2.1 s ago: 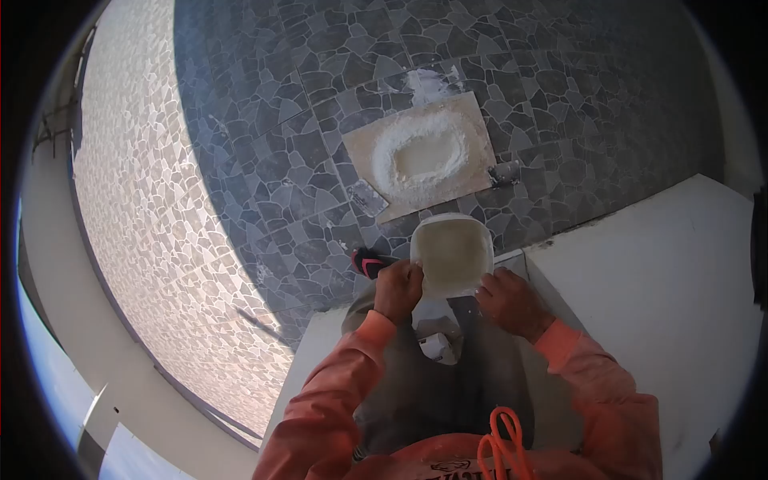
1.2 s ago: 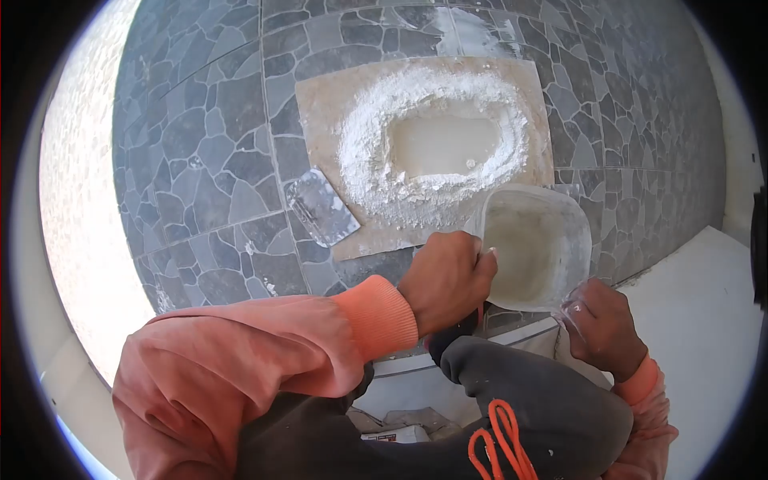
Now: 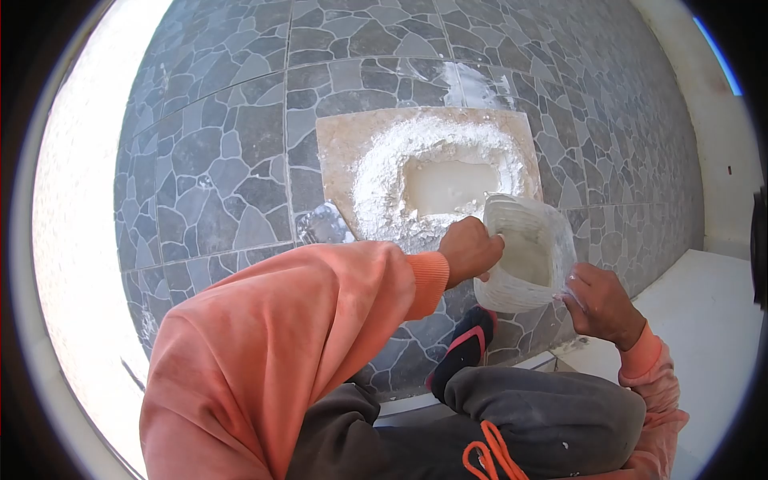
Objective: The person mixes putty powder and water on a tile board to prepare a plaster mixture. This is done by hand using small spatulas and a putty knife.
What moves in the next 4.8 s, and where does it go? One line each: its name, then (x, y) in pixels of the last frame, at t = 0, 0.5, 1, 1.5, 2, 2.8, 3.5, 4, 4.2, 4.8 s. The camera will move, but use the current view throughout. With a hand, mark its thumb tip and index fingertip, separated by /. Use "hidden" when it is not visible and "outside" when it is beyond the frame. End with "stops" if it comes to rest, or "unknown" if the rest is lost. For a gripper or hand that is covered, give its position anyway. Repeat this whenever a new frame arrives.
translucent plastic water jug: (524, 253) (523, 259) (525, 268) (530, 278) (538, 284) (537, 300) (530, 301) (526, 302) stops
left hand: (496, 237)/(481, 258) (498, 239)/(479, 263) (503, 249)/(482, 271) (509, 254)/(487, 275) (363, 164)/(349, 182) (287, 237)/(272, 236) (282, 251)/(267, 248) stops
right hand: (567, 299)/(572, 290) (566, 303)/(569, 294) (567, 311)/(571, 302) (571, 318)/(578, 310) (576, 321)/(583, 315) (572, 324)/(581, 317) (567, 326)/(575, 319) (563, 328)/(573, 322) stops

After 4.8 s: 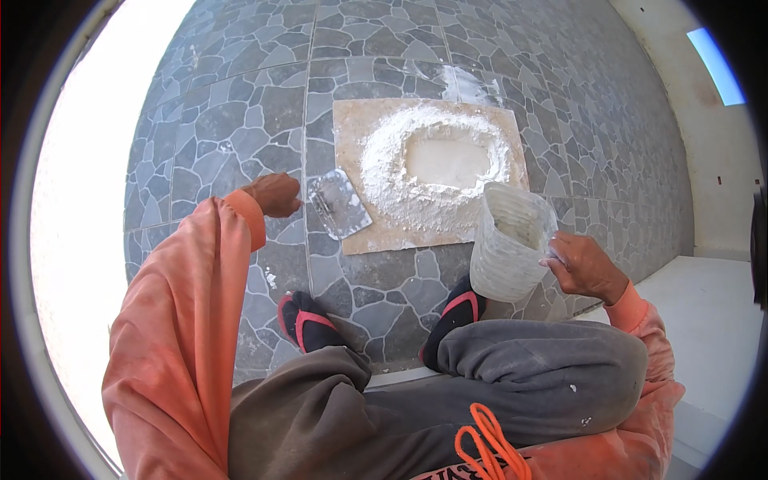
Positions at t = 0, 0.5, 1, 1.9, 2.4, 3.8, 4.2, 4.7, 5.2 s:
translucent plastic water jug: (512, 241) (511, 240) (512, 239) (513, 240) (514, 240) (249, 154) (231, 169) (232, 181) (232, 181)
left hand: (298, 203)/(283, 201) (297, 203)/(284, 201) (298, 204)/(283, 203) (298, 207)/(285, 203) (299, 206)/(286, 202) (206, 153)/(213, 148) (188, 163)/(193, 154) unknown
right hand: (549, 264)/(556, 255) (547, 263)/(554, 253) (547, 262)/(553, 252) (549, 261)/(558, 251) (552, 262)/(559, 251) (268, 202)/(266, 193) (239, 224)/(233, 210) (604, 138)/(575, 150) (646, 125)/(589, 74)

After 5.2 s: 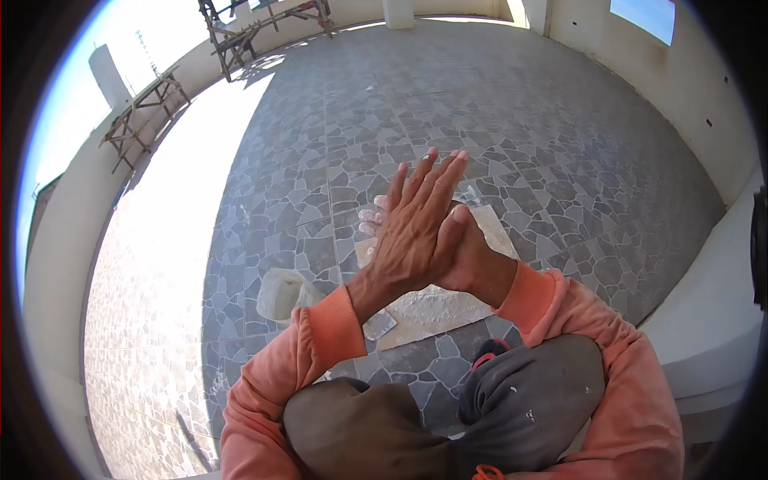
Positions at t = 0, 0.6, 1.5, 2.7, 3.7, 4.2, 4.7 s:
left hand: (463, 211)/(461, 158) (395, 206)/(446, 211) (310, 381)/(327, 369) outside/(215, 468) (302, 391)/(291, 336) (204, 379)/(173, 308) (408, 308)/(402, 297)
right hand: (434, 193)/(393, 195) (435, 192)/(430, 199) (560, 403)/(557, 395) unknown

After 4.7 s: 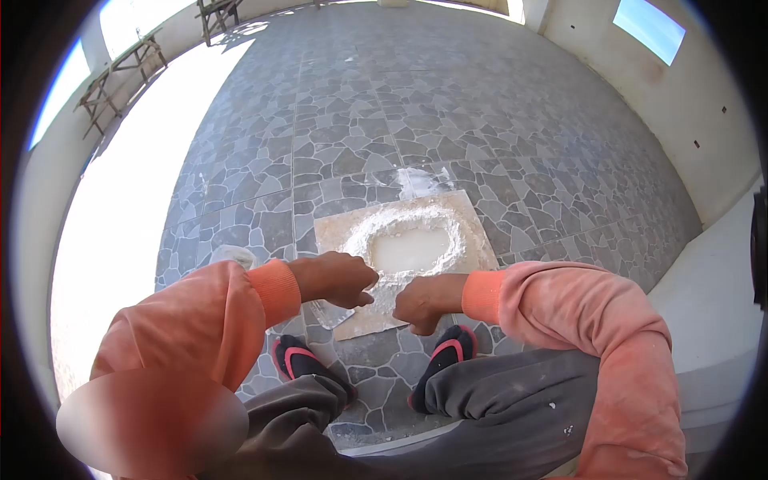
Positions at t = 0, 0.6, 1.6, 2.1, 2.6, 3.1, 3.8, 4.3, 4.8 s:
dark plaster-stained putty scraper: (509, 278) (509, 278) (509, 278) (509, 278) (509, 278) (510, 275) (412, 313) (369, 303) (367, 272)
left hand: (369, 301)/(362, 286) (324, 364)/(319, 358) (335, 366)/(331, 358) (336, 362)/(332, 355) (333, 373)/(330, 371) (334, 372)/(332, 369) (328, 378)/(324, 374) stops
right hand: (423, 328)/(419, 316) (481, 326)/(485, 321) (462, 310)/(465, 305) (459, 307)/(463, 302) (530, 260)/(540, 260) (513, 275)/(515, 280) (412, 315)/(412, 313) (377, 290)/(375, 290) (382, 260)/(377, 262)

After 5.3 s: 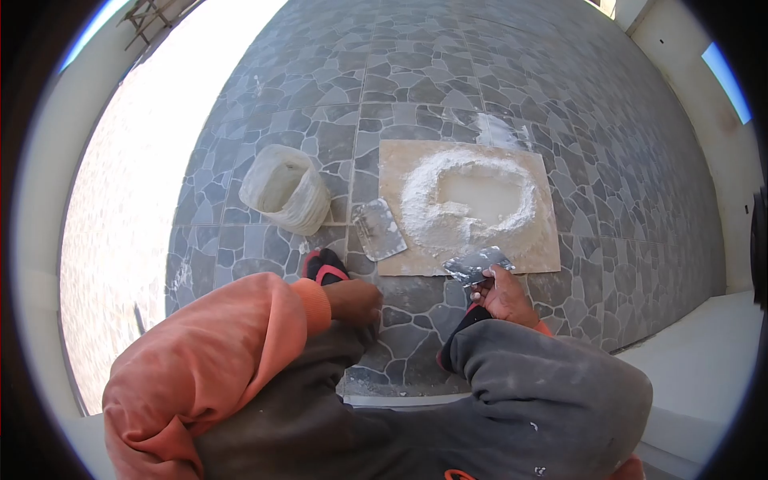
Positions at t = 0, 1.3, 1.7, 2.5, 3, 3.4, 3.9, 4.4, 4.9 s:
dark plaster-stained putty scraper: (479, 265) (436, 274) (429, 286) (442, 266) (428, 257) (421, 241) (445, 228) (495, 213) (500, 255)
left hand: (375, 315)/(369, 313) (398, 289)/(387, 264) (382, 294)/(380, 266) (397, 302)/(387, 301) stops
right hand: (488, 269)/(484, 270) (446, 289)/(440, 290) (448, 310)/(457, 273) (456, 283)/(456, 279) (441, 276)/(442, 270) (428, 261)/(432, 253) (454, 243)/(458, 238) (500, 227)/(503, 220) (508, 265)/(510, 259)

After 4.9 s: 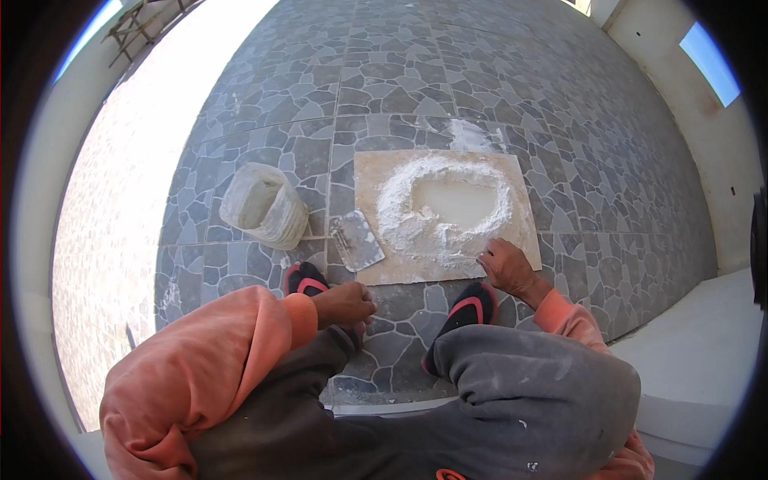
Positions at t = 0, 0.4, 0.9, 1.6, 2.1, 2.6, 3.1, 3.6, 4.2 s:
dark plaster-stained putty scraper: (466, 258) (460, 272) (430, 258) (420, 224) (439, 198) (478, 158) (466, 175) (457, 153) (494, 205)
left hand: (376, 306)/(369, 311) (376, 307)/(370, 312) (377, 306)/(371, 312) (376, 306)/(370, 312) (375, 305)/(370, 311) (377, 303)/(371, 310) (375, 304)/(370, 299) (442, 370)/(445, 364) (441, 391)/(445, 382)
right hand: (484, 267)/(486, 261) (478, 285)/(478, 281) (449, 271)/(450, 267) (439, 233)/(441, 227) (452, 203)/(457, 198) (485, 176)/(491, 174) (479, 182)/(484, 178) (490, 155)/(495, 159) (518, 200)/(511, 191)

